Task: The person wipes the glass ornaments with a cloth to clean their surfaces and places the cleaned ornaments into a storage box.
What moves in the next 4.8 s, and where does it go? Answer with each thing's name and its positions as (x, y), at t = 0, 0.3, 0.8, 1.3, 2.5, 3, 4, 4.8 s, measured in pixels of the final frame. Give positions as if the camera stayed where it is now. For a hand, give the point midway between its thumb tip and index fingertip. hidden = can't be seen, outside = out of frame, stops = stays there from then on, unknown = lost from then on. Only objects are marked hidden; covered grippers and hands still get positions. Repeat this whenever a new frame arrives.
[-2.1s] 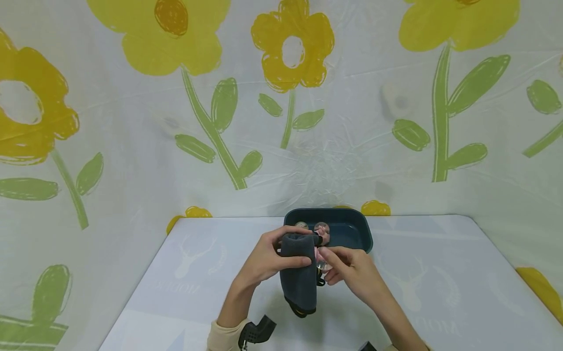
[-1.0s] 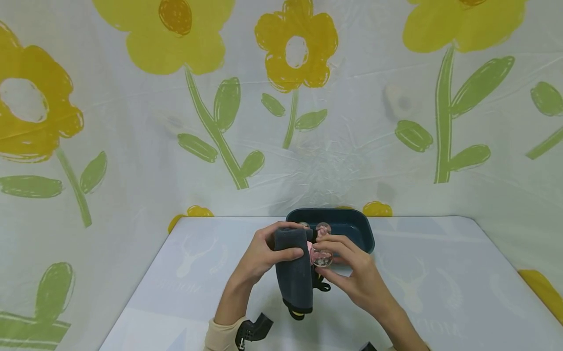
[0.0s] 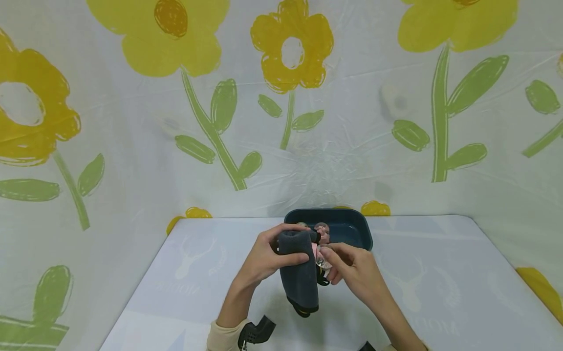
right hand: (320, 252) (320, 251) (314, 258) (315, 262) (318, 253) (315, 256) (315, 257) (321, 254)

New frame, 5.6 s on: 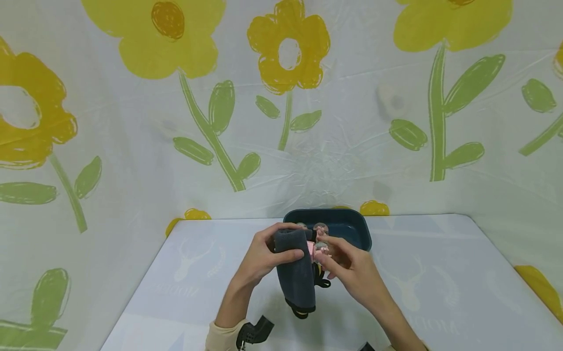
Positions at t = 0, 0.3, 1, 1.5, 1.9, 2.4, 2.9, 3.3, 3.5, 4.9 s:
glass globe ornament with pink base: (319, 252) (318, 251) (317, 253) (317, 252) (320, 252) (321, 251) (322, 248) (323, 247) (325, 247) (332, 244)
right hand: (316, 250) (314, 252) (314, 258) (314, 253) (319, 248) (317, 248) (315, 249) (319, 246) (320, 243) (331, 241)

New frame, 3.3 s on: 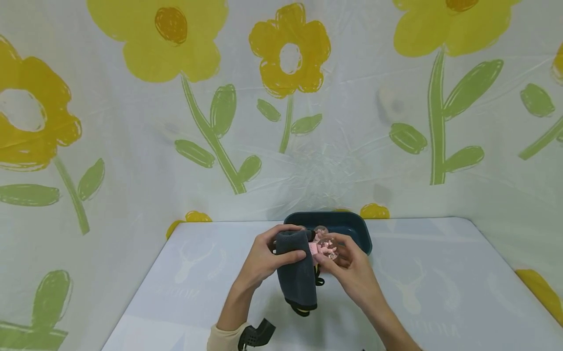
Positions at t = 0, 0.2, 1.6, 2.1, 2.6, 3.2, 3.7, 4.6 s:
glass globe ornament with pink base: (324, 250) (325, 249) (333, 246) (340, 242) (342, 233) (343, 227) (345, 229) (341, 237)
right hand: (319, 248) (321, 245) (332, 243) (338, 240) (340, 231) (340, 224) (341, 227) (337, 234)

